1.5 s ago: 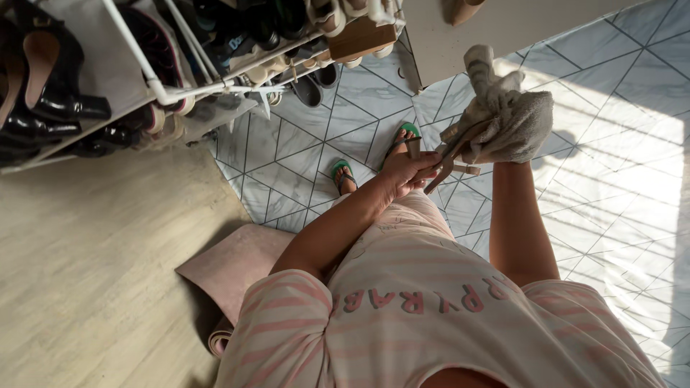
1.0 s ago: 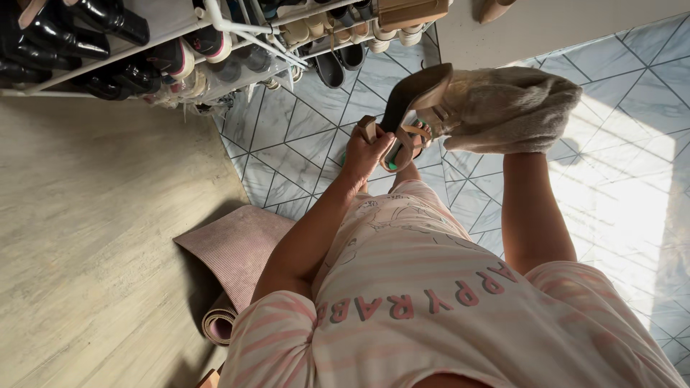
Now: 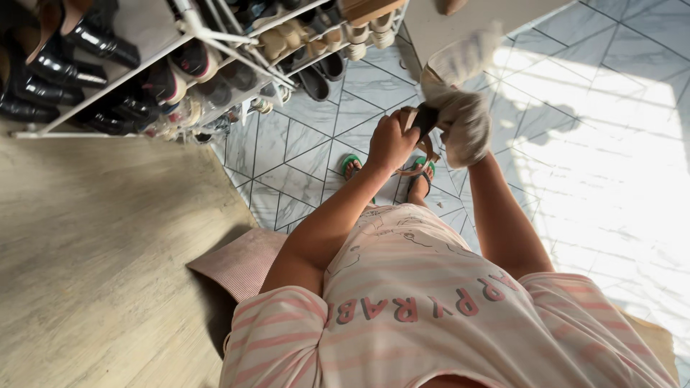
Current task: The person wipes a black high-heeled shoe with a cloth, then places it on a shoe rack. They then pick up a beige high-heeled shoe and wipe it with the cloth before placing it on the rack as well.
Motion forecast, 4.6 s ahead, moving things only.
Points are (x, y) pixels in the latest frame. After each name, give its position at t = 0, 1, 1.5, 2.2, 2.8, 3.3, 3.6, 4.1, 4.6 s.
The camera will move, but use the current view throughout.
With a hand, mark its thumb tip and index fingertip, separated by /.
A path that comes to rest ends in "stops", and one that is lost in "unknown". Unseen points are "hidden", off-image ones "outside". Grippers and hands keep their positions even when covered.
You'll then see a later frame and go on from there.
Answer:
beige high-heeled shoe: (429, 108) (495, 54) (518, 6) (486, 25) (485, 22) outside outside outside outside
beige high-heeled shoe: (452, 5) (452, 5) (452, 5) (430, 28) (391, 68) (431, 41) (442, 21) outside outside
grey-beige cloth: (464, 113) (487, 118) (504, 55) (482, 60) (485, 57) (513, 34) (541, 29) outside outside
left hand: (414, 129)/(408, 117) (471, 95)/(482, 98) (496, 40)/(492, 56) (458, 14)/(443, 13) (423, 53)/(401, 67) (444, 55)/(435, 41) (444, 45)/(443, 24) outside outside
right hand: (427, 126)/(432, 115) (474, 95)/(478, 88) (508, 29)/(509, 27) (483, 43)/(488, 40) (481, 44)/(489, 39) (501, 27)/(514, 12) (525, 8)/(525, 6) outside outside

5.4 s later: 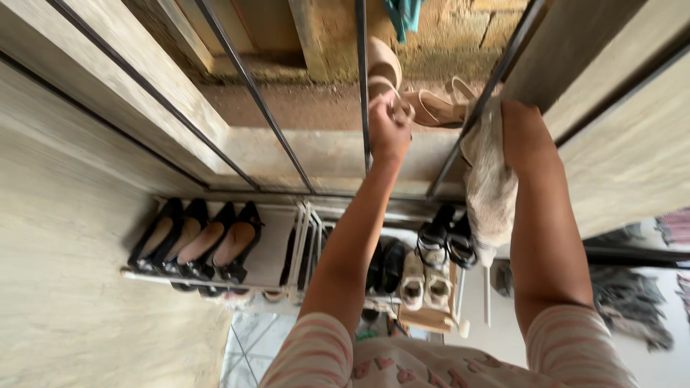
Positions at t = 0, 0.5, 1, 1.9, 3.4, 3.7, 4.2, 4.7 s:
beige high-heeled shoe: (440, 109) (437, 49) (429, 68) (452, 75) outside outside outside outside
beige high-heeled shoe: (384, 78) (386, 76) (387, 88) (400, 96) outside outside outside outside
grey-beige cloth: (488, 178) (452, 142) (441, 151) (457, 167) outside outside outside outside
left hand: (406, 110)/(394, 98) (396, 91)/(387, 78) (394, 109)/(392, 108) (410, 142)/(407, 115) outside outside outside outside
right hand: (488, 112)/(488, 108) (469, 68)/(462, 66) (440, 84)/(434, 81) (474, 115)/(470, 109) outside outside outside outside

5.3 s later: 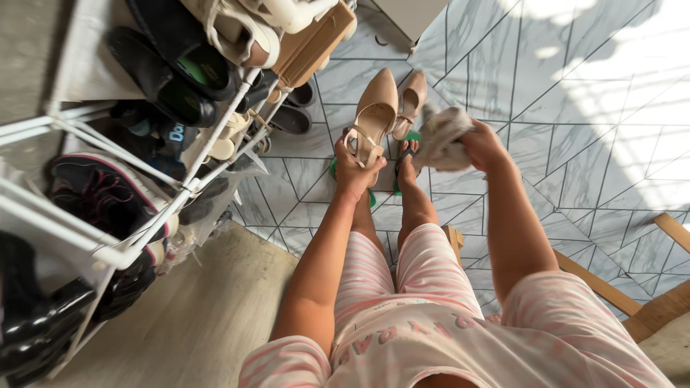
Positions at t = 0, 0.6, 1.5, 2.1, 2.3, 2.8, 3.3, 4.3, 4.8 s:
beige high-heeled shoe: (373, 116) (508, 150) (623, 137) (583, 85) (593, 75) (536, 54) (604, 79) (537, 7) (584, 34)
grey-beige cloth: (443, 138) (512, 69) (585, 25) (560, 81) (564, 62) outside (655, 7) (612, 126) (495, 157)
left hand: (383, 157)/(351, 132) (479, 193)/(516, 174) (551, 194)/(606, 178) (548, 172)/(523, 129) (542, 166)/(529, 126) (521, 144)/(508, 119) (519, 185)/(512, 173) (548, 134)/(533, 94) (547, 141)/(518, 89)
right hand: (455, 131)/(452, 122) (566, 54)/(562, 33) (626, 0)/outside (547, 72)/(531, 55) (575, 45)/(554, 43) outside outside (548, 122)/(543, 90) (503, 92)/(479, 98)

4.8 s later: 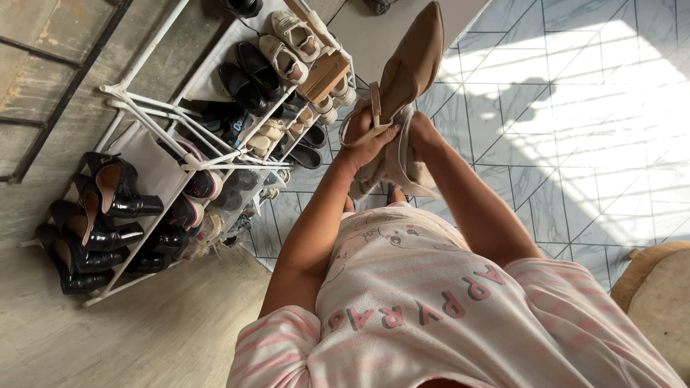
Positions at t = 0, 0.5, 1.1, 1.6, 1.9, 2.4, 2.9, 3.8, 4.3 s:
beige high-heeled shoe: (405, 75) (368, 80) (403, 96) (426, 109) (425, 110) (424, 53) (409, 55) (412, 97) (413, 123)
grey-beige cloth: (401, 156) (443, 123) (433, 113) (449, 107) (445, 122) (404, 143) (411, 131) (433, 137) (441, 96)
left hand: (400, 126)/(390, 104) (358, 104)/(375, 119) (385, 120)/(397, 131) (404, 142)/(396, 148) (397, 141)/(396, 142) (415, 100)/(401, 83) (412, 99)/(392, 73) (401, 137)/(380, 105) (392, 143)/(396, 116)
right hand: (396, 115)/(387, 120) (443, 104)/(433, 108) (426, 85)/(427, 85) (431, 75)/(427, 69) (421, 87)/(418, 82) (401, 115)/(397, 110) (434, 98)/(413, 91) (449, 104)/(431, 106) (445, 81)/(445, 78)

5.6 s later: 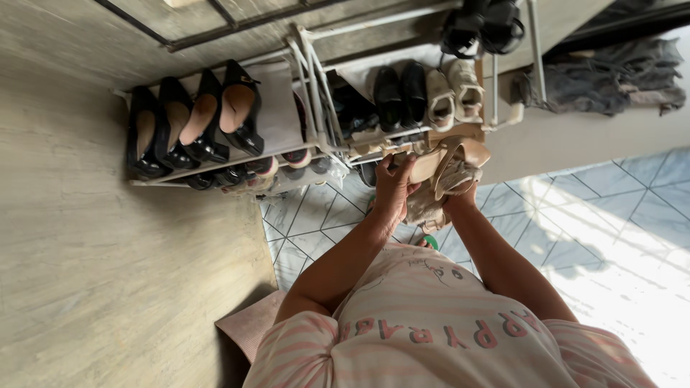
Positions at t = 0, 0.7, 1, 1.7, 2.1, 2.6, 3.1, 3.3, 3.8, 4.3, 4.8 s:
beige high-heeled shoe: (444, 162) (396, 139) (385, 114) (306, 104) (299, 107) (314, 102) (305, 101) (304, 101) (308, 106) (313, 169) (308, 158)
grey-beige cloth: (429, 203) (457, 152) (451, 146) (417, 158) (424, 162) (425, 167) (422, 167) (423, 168) (415, 161) (398, 170) (424, 214)
left hand: (412, 160)/(392, 157) (381, 124)/(370, 113) (342, 108)/(336, 100) (298, 133)/(298, 123) (290, 121)/(293, 112) (303, 135)/(312, 132) (291, 131)/(302, 135) (293, 132)/(302, 137) (291, 143)/(292, 136) (296, 192)/(300, 190) (294, 131)/(294, 156)
right hand: (467, 160)/(452, 150) (441, 160)/(434, 138) (420, 174)/(409, 161) (412, 156)/(399, 140) (420, 153)/(410, 143) (417, 157)/(409, 148) (417, 164)/(408, 152) (418, 163)/(410, 154) (409, 178)/(413, 144) (391, 191)/(387, 160) (422, 213)/(413, 201)

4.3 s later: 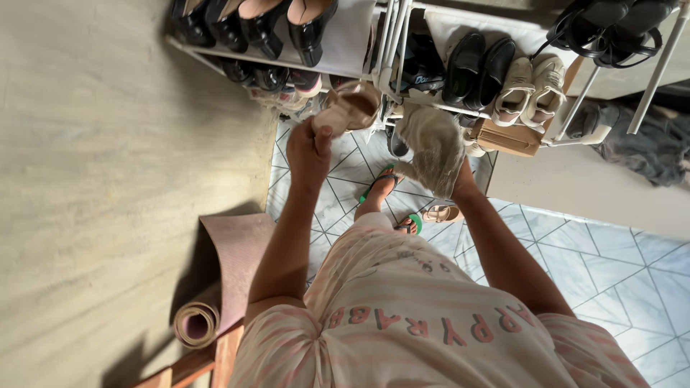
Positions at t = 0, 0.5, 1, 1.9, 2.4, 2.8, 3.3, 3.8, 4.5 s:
beige high-heeled shoe: (442, 213) (442, 213) (442, 213) (442, 213) (442, 213) (442, 213) (442, 213) (418, 222) (463, 240)
beige high-heeled shoe: (348, 108) (341, 97) (340, 116) (342, 120) (356, 114) (336, 104) stops
grey-beige cloth: (433, 145) (430, 202) (413, 179) (383, 146) (373, 162) (424, 229) (405, 259) (404, 282) (439, 274)
left hand: (328, 119)/(329, 121) (344, 59)/(331, 87) (358, 79)/(338, 93) (348, 110)/(324, 97) (350, 128)/(333, 104) (336, 182)/(322, 161) (388, 224)/(388, 217) (378, 228)/(375, 217) (400, 238)/(411, 235)
right hand: (417, 163)/(426, 130) (428, 200)/(425, 185) (399, 198)/(407, 183) (353, 116)/(368, 84) (376, 164)/(384, 157) (443, 232)/(432, 221) (404, 270)/(398, 266) (405, 282)/(403, 279) (434, 269)/(436, 269)

